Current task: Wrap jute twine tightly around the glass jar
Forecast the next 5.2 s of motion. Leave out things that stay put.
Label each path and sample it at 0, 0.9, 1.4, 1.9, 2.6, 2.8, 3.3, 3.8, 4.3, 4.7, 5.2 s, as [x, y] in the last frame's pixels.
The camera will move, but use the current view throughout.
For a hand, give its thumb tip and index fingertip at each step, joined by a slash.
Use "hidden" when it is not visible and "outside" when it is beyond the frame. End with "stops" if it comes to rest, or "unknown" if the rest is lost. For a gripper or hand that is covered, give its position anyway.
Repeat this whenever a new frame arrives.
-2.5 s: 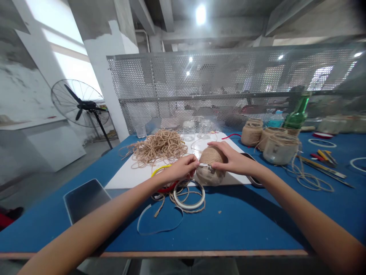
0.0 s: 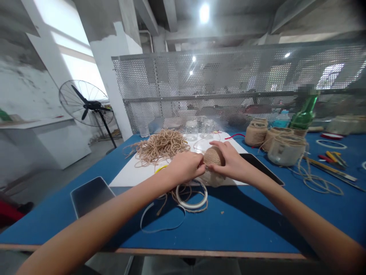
left hand: [204, 166]/[199, 167] [204, 163]/[199, 166] [205, 163]/[201, 166] [205, 163]/[200, 166] [204, 165]/[202, 165] [204, 164]/[201, 166] [202, 162]/[201, 164] [177, 154]/[172, 159] [204, 161]/[203, 160] [205, 162]/[201, 163] [203, 163]/[199, 163]
right hand: [210, 166]/[210, 145] [212, 163]/[211, 144] [211, 165]/[211, 144] [212, 165]/[211, 144] [212, 164]/[213, 144] [211, 165]/[213, 145] [212, 164]/[213, 144] [212, 164]/[213, 145] [211, 165]/[213, 145] [211, 166]/[212, 146] [217, 171]/[212, 147]

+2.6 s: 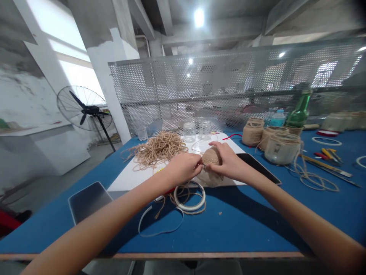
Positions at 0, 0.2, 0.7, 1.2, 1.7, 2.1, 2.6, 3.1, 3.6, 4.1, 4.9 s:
left hand: [200, 166]/[199, 167] [201, 166]/[197, 167] [199, 164]/[198, 166] [174, 156]/[169, 162] [200, 163]/[200, 162] [201, 164]/[198, 164] [199, 164]/[196, 164] [200, 164]/[197, 163] [198, 163]/[197, 163] [196, 163]/[195, 166] [195, 165]/[200, 164]
right hand: [209, 165]/[209, 145] [208, 166]/[209, 146] [208, 166]/[209, 146] [208, 166]/[209, 147] [208, 166]/[209, 147] [208, 167]/[209, 147] [214, 172]/[208, 148] [215, 174]/[208, 148] [221, 177]/[208, 148] stops

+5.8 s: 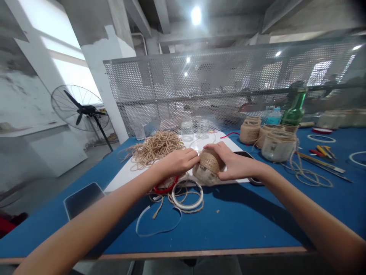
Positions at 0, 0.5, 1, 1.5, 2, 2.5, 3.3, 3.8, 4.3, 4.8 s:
twine-wrapped glass jar: [208, 167] [207, 166] [206, 165] [209, 158] [210, 162] [208, 156] stops
strand of jute twine: hidden hidden hidden hidden hidden hidden [170, 140] [198, 76] [208, 110] [208, 146]
left hand: [193, 161]/[195, 163] [194, 162]/[196, 163] [194, 163]/[194, 164] [180, 165]/[177, 167] [180, 171]/[182, 169] [173, 180]/[171, 180] [138, 126]/[150, 117] [168, 156]/[169, 162] [123, 116]/[128, 119] [184, 145]/[201, 125]
right hand: [221, 175]/[205, 148] [220, 175]/[205, 149] [213, 156]/[205, 144] [213, 138]/[207, 128] [223, 151]/[215, 142] [204, 164]/[196, 158] [170, 118]/[167, 125] [213, 52]/[209, 60] [260, 83]/[256, 84] [175, 144]/[182, 148]

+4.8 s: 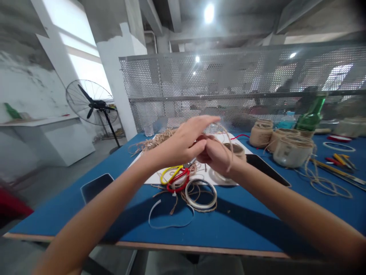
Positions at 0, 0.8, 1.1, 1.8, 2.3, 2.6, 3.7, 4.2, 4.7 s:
red and yellow scissors: [180, 173] [180, 173] [180, 173] [180, 173] [181, 168] [179, 164] [159, 151] [166, 154] [174, 157]
strand of jute twine: [228, 145] [163, 168] [187, 153] [194, 154] [199, 158] [201, 157] [214, 155] [216, 156] [218, 159]
left hand: [204, 143]/[223, 123] [185, 137]/[187, 141] [185, 143]/[186, 147] [181, 156]/[177, 165] [183, 176]/[174, 175] [178, 167]/[171, 169] [153, 165]/[153, 165] unknown
right hand: [193, 141]/[199, 146] [196, 161]/[193, 150] [198, 154]/[194, 154] [207, 153]/[204, 162] [206, 156]/[207, 169] [209, 155]/[209, 168] [229, 139]/[226, 150] [224, 143]/[225, 147] [224, 144]/[226, 150]

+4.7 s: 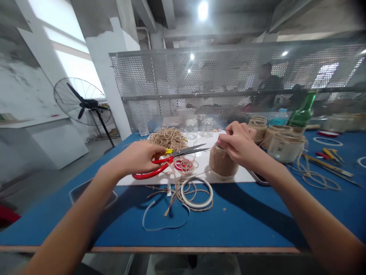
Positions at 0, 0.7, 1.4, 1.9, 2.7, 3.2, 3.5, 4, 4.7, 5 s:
red and yellow scissors: [168, 157] [174, 163] [176, 165] [172, 160] [164, 159] [161, 161] stops
strand of jute twine: [213, 157] [211, 164] [211, 166] [219, 181] [219, 181] [219, 181] [218, 195] [208, 169] [216, 168] [216, 168]
left hand: [161, 162]/[165, 157] [164, 166]/[168, 163] [165, 171]/[168, 169] [163, 165]/[160, 166] [163, 162]/[156, 162] [195, 173]/[200, 173] [218, 194]/[216, 194] [200, 166]/[205, 169] [211, 170]/[210, 170] [212, 171]/[208, 170]
right hand: [219, 141]/[221, 148] [218, 149]/[215, 156] [216, 151]/[214, 157] [220, 146]/[217, 153] [240, 144]/[237, 147] [232, 131]/[224, 133] [219, 149]/[215, 152] [220, 140]/[227, 149] [214, 151]/[210, 148] [218, 162]/[211, 148]

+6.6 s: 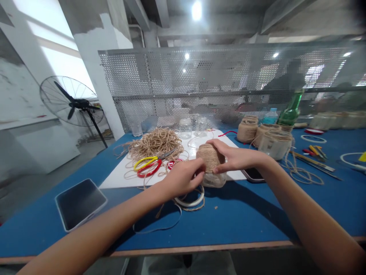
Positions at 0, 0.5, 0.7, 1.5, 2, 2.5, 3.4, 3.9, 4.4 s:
left hand: [201, 175]/[203, 174] [203, 173]/[203, 170] [206, 169]/[203, 165] [209, 169]/[205, 170] [210, 170]/[203, 170] [203, 175]/[201, 172] [199, 170]/[194, 166] [205, 175]/[197, 169] [206, 178]/[200, 173]
right hand: [216, 174]/[205, 146] [207, 158]/[206, 151] [207, 156]/[205, 151] [206, 146]/[204, 152] [210, 144]/[214, 152] [212, 145]/[213, 152] [214, 145]/[211, 147] [214, 140]/[213, 150] [209, 146]/[210, 154]

